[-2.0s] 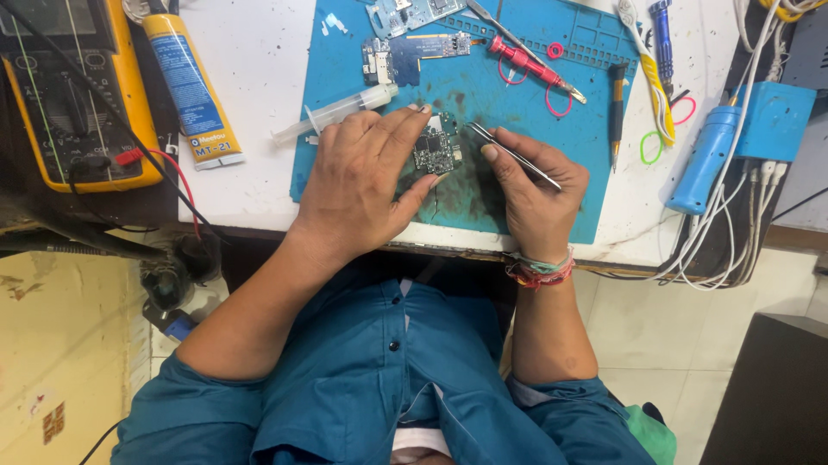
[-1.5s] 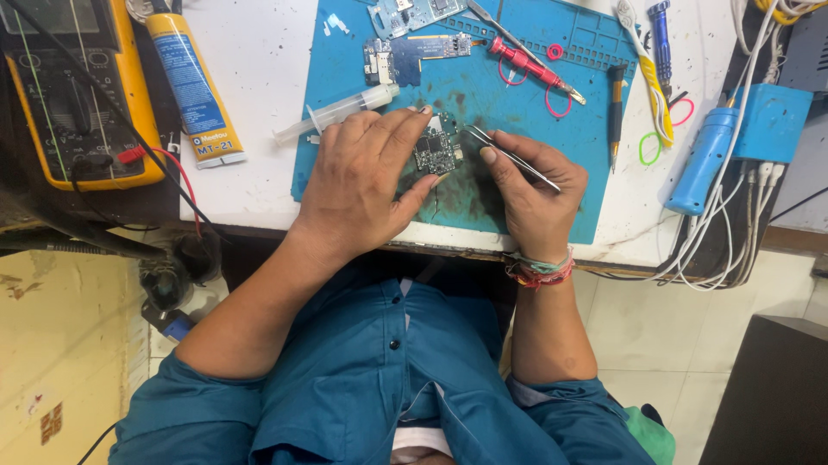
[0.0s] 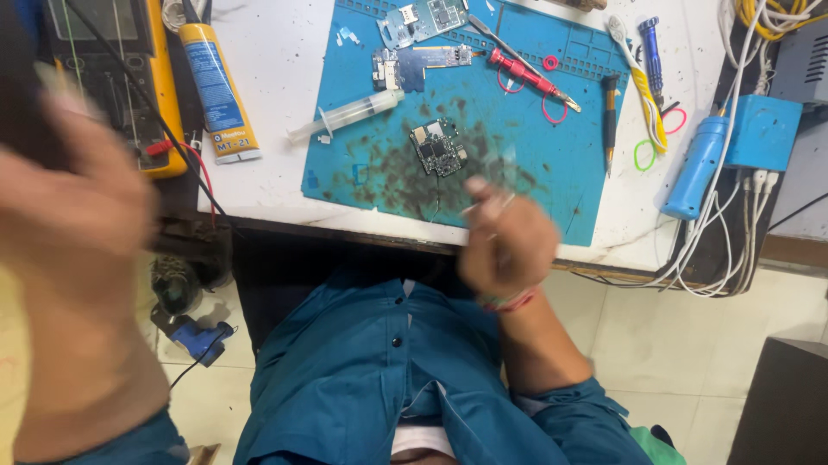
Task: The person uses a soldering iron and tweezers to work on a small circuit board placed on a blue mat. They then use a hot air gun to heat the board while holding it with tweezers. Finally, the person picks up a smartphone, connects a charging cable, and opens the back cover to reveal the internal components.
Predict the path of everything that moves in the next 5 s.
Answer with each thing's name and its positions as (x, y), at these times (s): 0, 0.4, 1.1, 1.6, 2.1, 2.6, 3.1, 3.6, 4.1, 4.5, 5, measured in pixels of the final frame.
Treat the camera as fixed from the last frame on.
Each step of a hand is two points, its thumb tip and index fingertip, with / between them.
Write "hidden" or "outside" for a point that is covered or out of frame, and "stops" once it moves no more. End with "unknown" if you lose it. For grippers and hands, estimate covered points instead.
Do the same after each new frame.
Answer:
metal tweezers: (498, 220) (414, 224) (549, 155) (528, 147) (525, 149) (526, 149) (527, 149) (526, 190) (513, 180) (502, 178) (495, 175)
black and yellow hot air gun: hidden (405, 189) (272, 102) (337, 59) (342, 46) (347, 45) (351, 44) (358, 44) stops
right hand: (481, 203)/(484, 200) (393, 209)/(388, 188) (559, 161)/(551, 122) (507, 147)/(517, 127) (503, 149)/(514, 132) (502, 148)/(512, 132) (505, 147)/(515, 131) (507, 181)/(518, 170) (496, 171)/(506, 161) (483, 171)/(495, 159) (476, 167)/(487, 154)

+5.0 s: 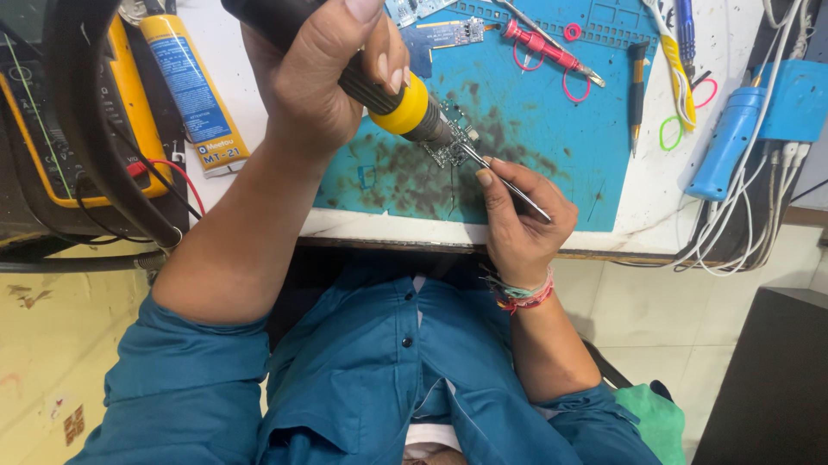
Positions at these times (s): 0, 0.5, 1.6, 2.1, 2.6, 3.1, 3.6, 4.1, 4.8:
black and yellow hot air gun: (353, 65) (354, 66) (266, 171) (343, 179) (464, 60) (457, 52) stops
left hand: (358, 2)/(370, 38) (358, 4)/(370, 37) (337, 142)/(312, 151) (443, 166)/(395, 179) (540, 51)/(502, 87) (537, 24)/(529, 47) (540, 20)/(537, 45) stops
right hand: (485, 174)/(496, 160) (482, 173)/(495, 158) (487, 174)/(502, 157) (496, 175)/(509, 160) stops

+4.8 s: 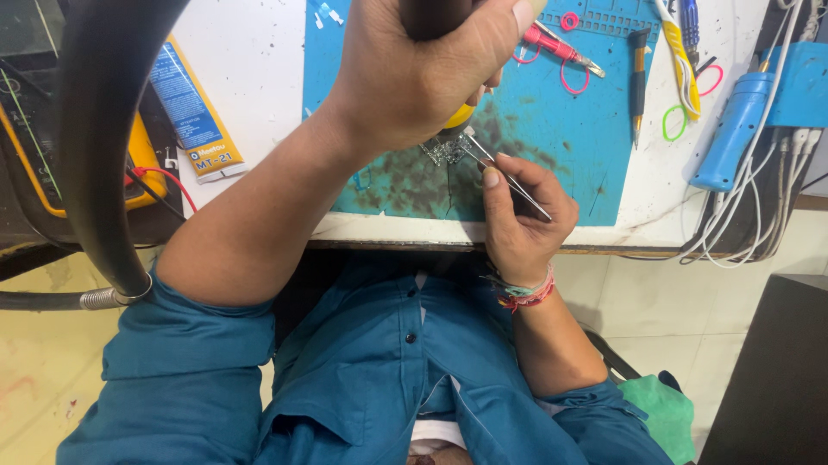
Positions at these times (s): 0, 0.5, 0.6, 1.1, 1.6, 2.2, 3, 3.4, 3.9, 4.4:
left hand: (522, 7)/(520, 33) (522, 14)/(504, 45) (524, 13)/(502, 43) (528, 17)/(500, 49) (524, 9)/(510, 41) (521, 3)/(513, 35) (522, 4)/(516, 34) (521, 6)/(515, 36) stops

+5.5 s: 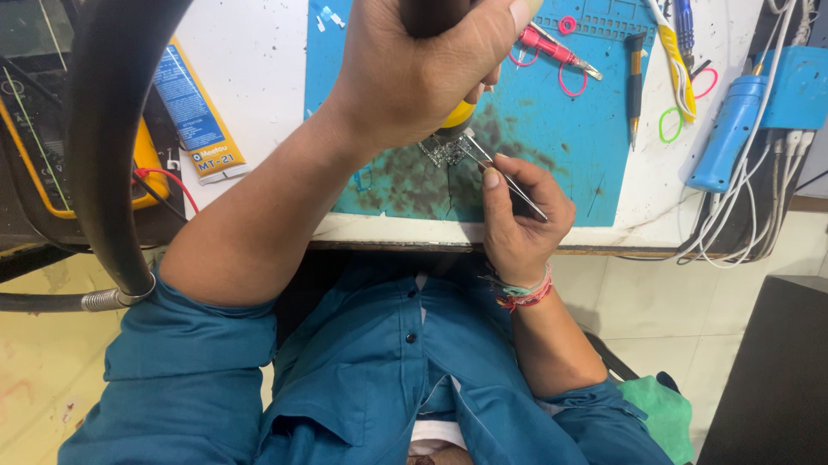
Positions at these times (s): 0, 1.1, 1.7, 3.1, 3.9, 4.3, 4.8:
black and yellow hot air gun: (440, 45) (437, 44) (438, 45) (263, 154) hidden hidden hidden
left hand: (518, 10)/(518, 36) (516, 9)/(510, 41) (516, 9)/(513, 37) (241, 119)/(304, 153) outside outside/(29, 160) (421, 186)/(418, 176)

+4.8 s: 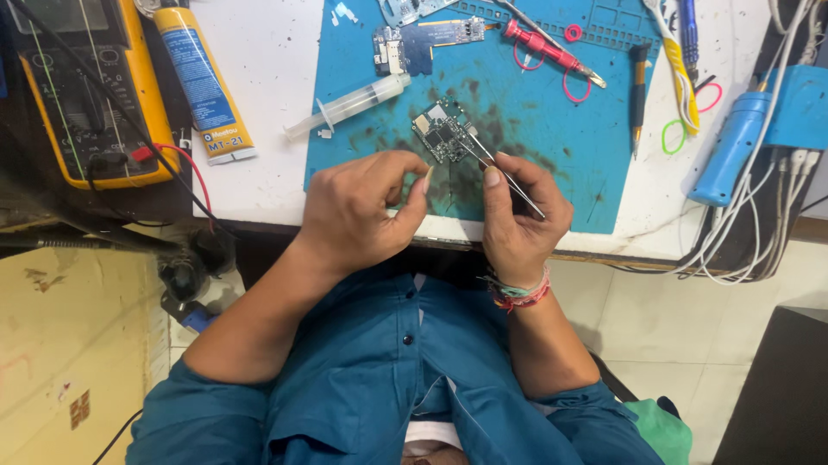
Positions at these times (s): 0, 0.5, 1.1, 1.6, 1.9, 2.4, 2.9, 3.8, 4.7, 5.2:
left hand: (422, 184)/(420, 174) (435, 188)/(423, 180) (436, 188)/(423, 184) (438, 188)/(428, 175) (440, 188)/(433, 166) stops

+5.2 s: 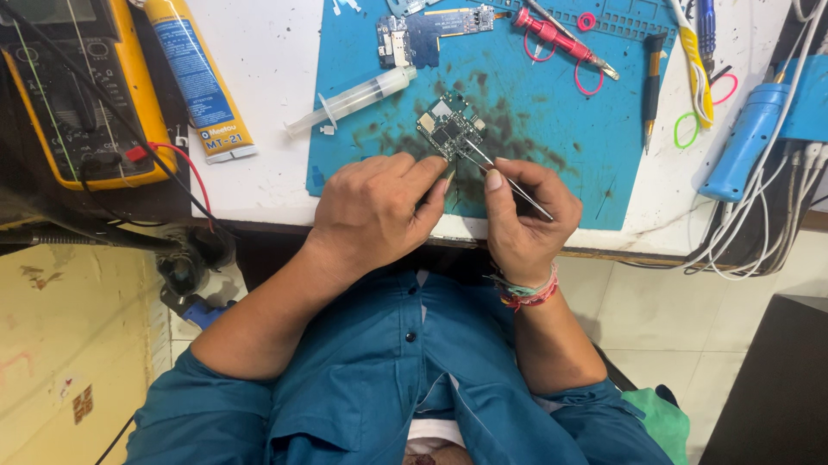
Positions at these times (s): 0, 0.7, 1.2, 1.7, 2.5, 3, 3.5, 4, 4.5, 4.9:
metal tweezers: (506, 181) (501, 181) (501, 180) (513, 171) (516, 157) (511, 157) (509, 162) (496, 173) (492, 179) (525, 166)
clear plastic syringe: (354, 99) (354, 99) (354, 99) (354, 99) (379, 131) (380, 133) (331, 74) (321, 71) stops
left hand: (444, 185)/(439, 167) (443, 186)/(441, 159) (443, 186)/(441, 159) (366, 112)/(339, 66) (380, 151)/(370, 116) (379, 152)/(369, 117) (342, 118)/(313, 73) (422, 170)/(419, 142) stops
right hand: (497, 173)/(503, 163) (491, 173)/(497, 163) (491, 173)/(498, 163) (497, 171)/(512, 153) (510, 156)/(512, 141) (504, 157)/(508, 143) (499, 161)/(502, 146) (487, 170)/(492, 158) (479, 176)/(485, 163) (520, 163)/(533, 144)

